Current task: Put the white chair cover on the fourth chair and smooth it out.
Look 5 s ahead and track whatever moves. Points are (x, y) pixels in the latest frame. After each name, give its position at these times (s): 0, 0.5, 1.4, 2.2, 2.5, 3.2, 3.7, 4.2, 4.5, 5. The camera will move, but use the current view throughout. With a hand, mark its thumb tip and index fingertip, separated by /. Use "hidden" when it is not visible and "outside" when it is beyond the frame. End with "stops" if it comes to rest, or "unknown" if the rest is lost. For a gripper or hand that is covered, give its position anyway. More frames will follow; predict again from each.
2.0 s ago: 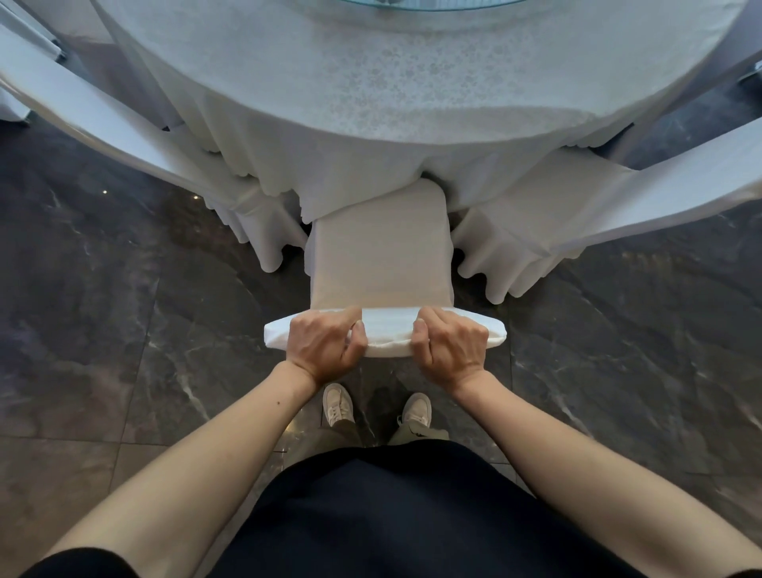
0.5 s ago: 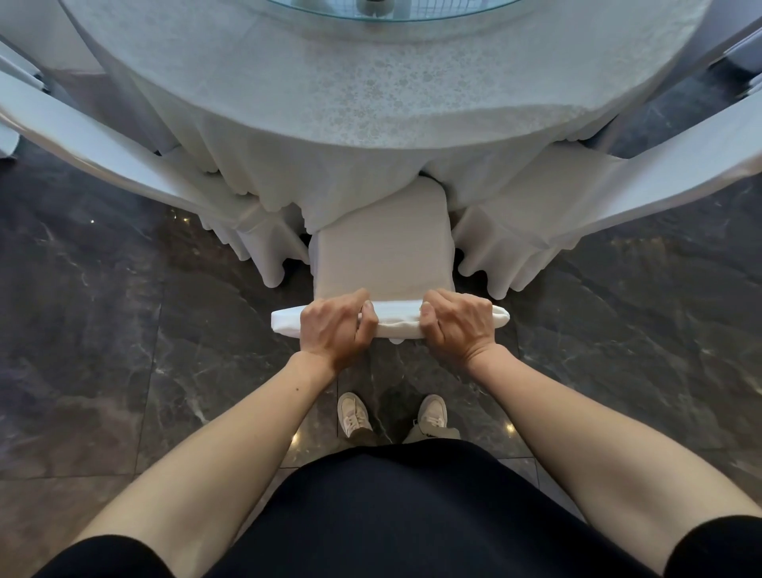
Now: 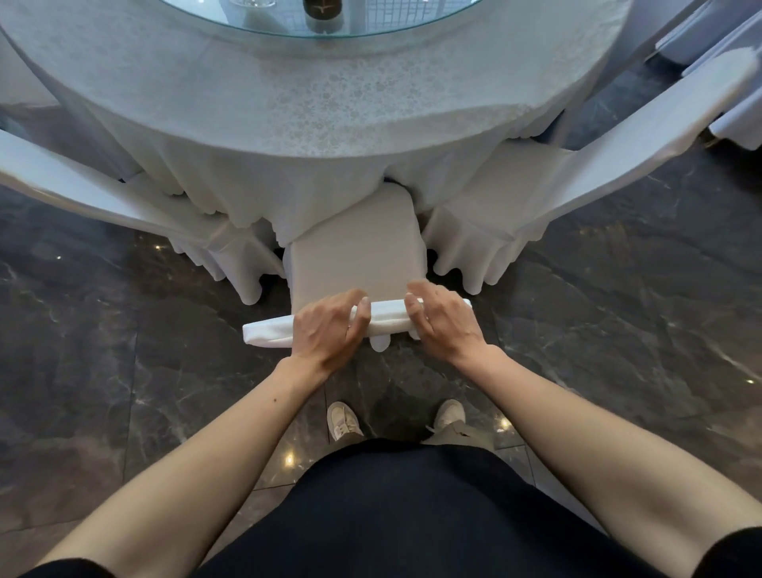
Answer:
white covered banquet chair: (524, 197) (524, 197) (524, 197) (538, 178) (541, 191) (555, 240) (543, 246) (524, 260) (500, 264) (489, 266)
left hand: (367, 294)/(363, 302) (630, 223)/(600, 214) outside/(731, 73) (736, 95)/(712, 101) (740, 140)/(720, 141) outside/(733, 244) outside/(720, 248) (715, 233)/(689, 254) (665, 239)/(641, 260) (655, 245)/(629, 266)
right hand: (416, 291)/(419, 287) (658, 227)/(649, 207) outside (755, 79)/(734, 77) outside/(755, 115) outside outside outside/(760, 242) (722, 247)/(716, 249) (709, 259)/(704, 261)

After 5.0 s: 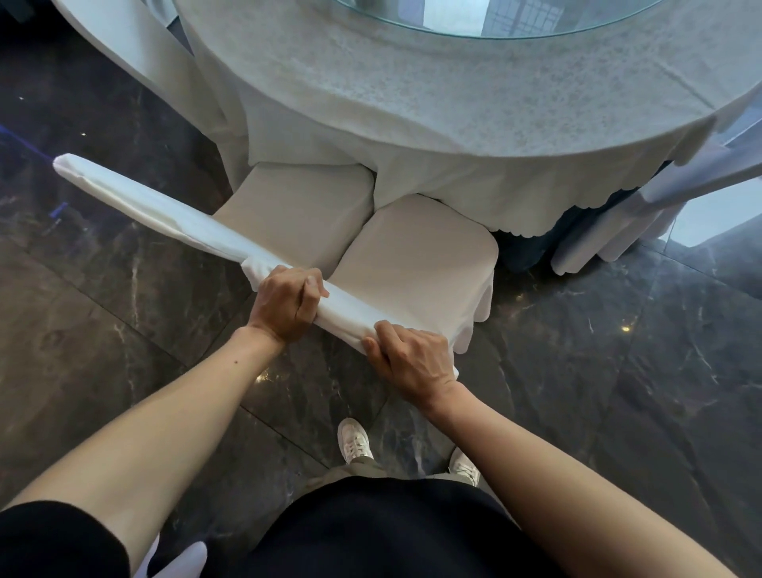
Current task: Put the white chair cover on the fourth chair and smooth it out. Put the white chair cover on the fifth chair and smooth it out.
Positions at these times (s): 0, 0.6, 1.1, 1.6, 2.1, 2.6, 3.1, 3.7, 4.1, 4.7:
white covered banquet chair: (395, 292) (398, 280) (385, 271) stops
white covered banquet chair: (185, 83) (185, 83) (185, 83) (185, 83) (185, 83) (185, 83) (185, 83) (185, 83) (172, 66) (155, 64)
left hand: (312, 273)/(319, 293) (318, 289)/(329, 286) (124, 309)/(141, 282) outside outside outside outside outside outside outside
right hand: (371, 332)/(388, 341) (367, 323)/(374, 314) (184, 304)/(194, 272) outside outside outside outside outside outside outside

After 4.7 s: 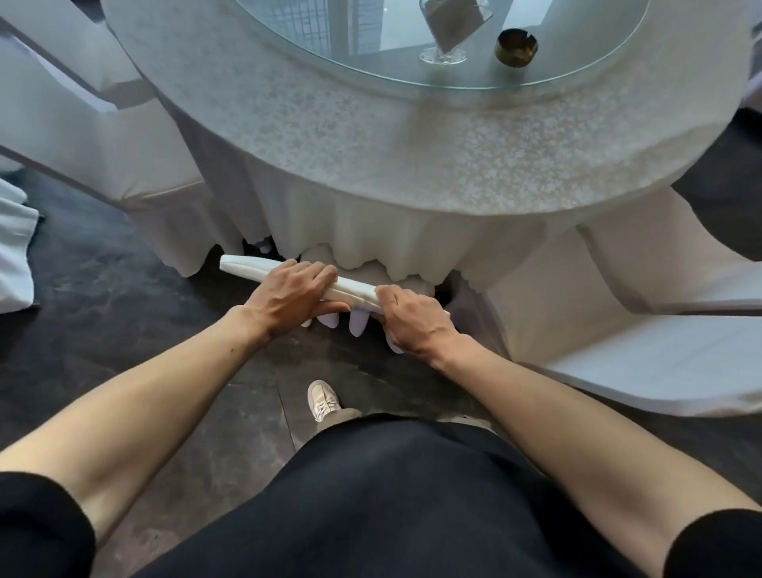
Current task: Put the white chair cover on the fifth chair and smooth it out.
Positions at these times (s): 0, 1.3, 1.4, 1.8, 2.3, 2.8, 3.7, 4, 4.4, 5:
white covered banquet chair: (355, 292) (472, 406) (484, 409) (515, 416) (532, 430) (547, 462) outside outside hidden hidden
left hand: (349, 301)/(323, 283) (593, 504)/(543, 478) (610, 507)/(560, 483) (635, 513)/(568, 485) (632, 514)/(578, 489) (641, 518)/(593, 476) outside outside outside outside
right hand: (378, 310)/(386, 296) (609, 479)/(585, 453) (620, 480)/(595, 453) (609, 473)/(601, 455) (609, 477)/(598, 452) (643, 497)/(606, 448) outside outside outside outside

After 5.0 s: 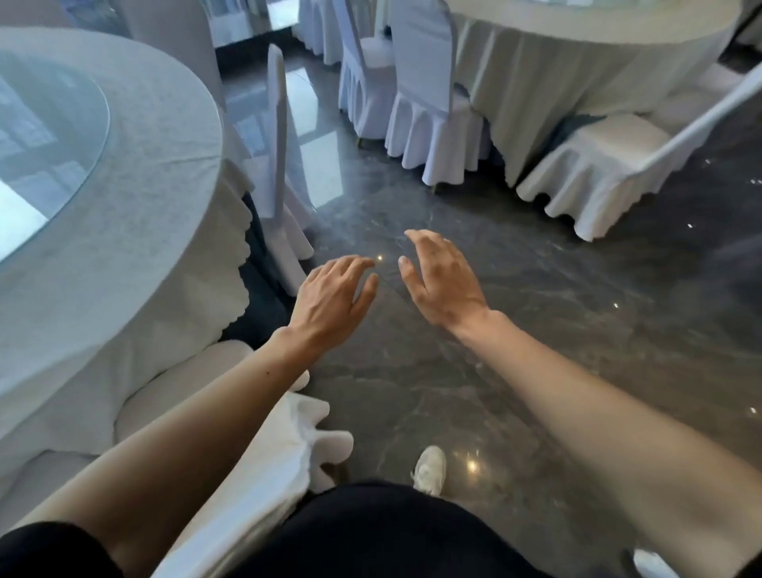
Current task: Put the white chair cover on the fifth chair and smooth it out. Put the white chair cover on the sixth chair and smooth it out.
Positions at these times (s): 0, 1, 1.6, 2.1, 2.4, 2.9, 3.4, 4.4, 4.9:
white covered banquet chair: (272, 179) (272, 179) (272, 179) (267, 162) (271, 172) (283, 170) (302, 163) (303, 168) (266, 171)
left hand: (372, 276)/(369, 265) (334, 67)/(325, 75) (302, 28)/(292, 36) (286, 55)/(272, 66) (282, 44)/(272, 63) (299, 26)/(293, 45) (320, 22)/(313, 31) (320, 37)/(313, 49) (275, 28)/(266, 47)
right hand: (405, 259)/(413, 236) (347, 61)/(343, 56) (314, 25)/(303, 20) (289, 54)/(272, 51) (283, 61)/(274, 60) (295, 48)/(286, 47) (306, 32)/(298, 32) (312, 29)/(301, 40) (270, 37)/(258, 45)

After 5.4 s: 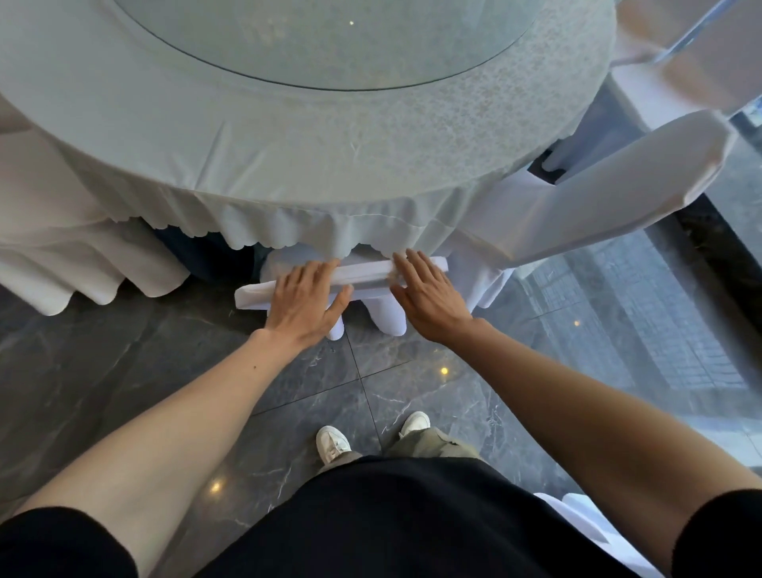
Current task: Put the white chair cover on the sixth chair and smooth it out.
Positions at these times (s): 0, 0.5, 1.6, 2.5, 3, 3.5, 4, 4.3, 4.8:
white covered banquet chair: (357, 284) (353, 287) (338, 293) stops
white covered banquet chair: (536, 220) (536, 220) (536, 220) (536, 220) (539, 215) (514, 249) (512, 261) (508, 259) (494, 246)
left hand: (344, 286)/(332, 262) (383, 279)/(373, 269) (681, 192)/(642, 181) (732, 170)/(706, 153) (693, 181)/(684, 174) (642, 274)/(636, 254) (617, 293)/(623, 269) (610, 273)/(608, 260) (566, 250)/(570, 230)
right hand: (394, 285)/(399, 254) (489, 293)/(487, 260) (686, 205)/(678, 179) (732, 159)/(712, 138) (710, 165)/(703, 155) (675, 259)/(676, 244) (687, 255)/(668, 253) (657, 243)/(651, 243) (627, 209)/(627, 214)

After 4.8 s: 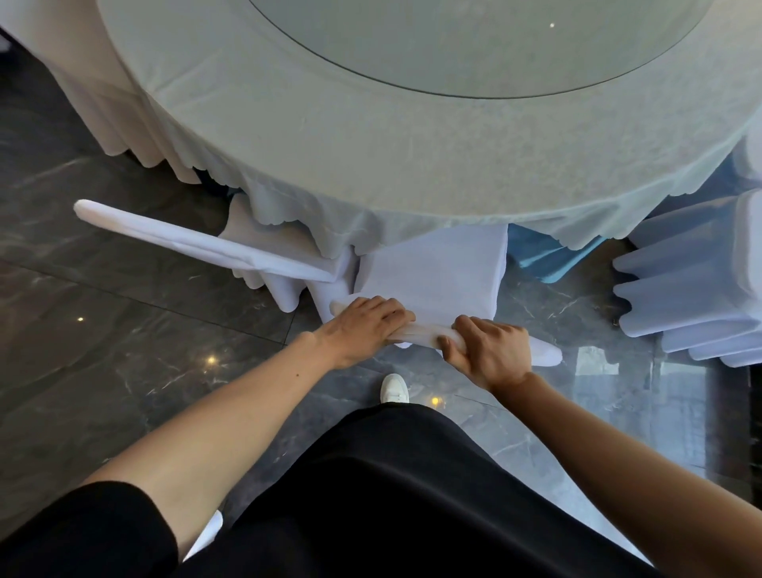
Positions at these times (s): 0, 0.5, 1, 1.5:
white covered banquet chair: (431, 300) (442, 314) (429, 297) (430, 290)
left hand: (391, 335)/(407, 317) (413, 356)/(435, 344) (379, 321)/(397, 303) (382, 307)/(399, 287)
right hand: (444, 329)/(467, 338) (472, 351)/(485, 364) (431, 307)/(454, 332) (432, 293)/(454, 316)

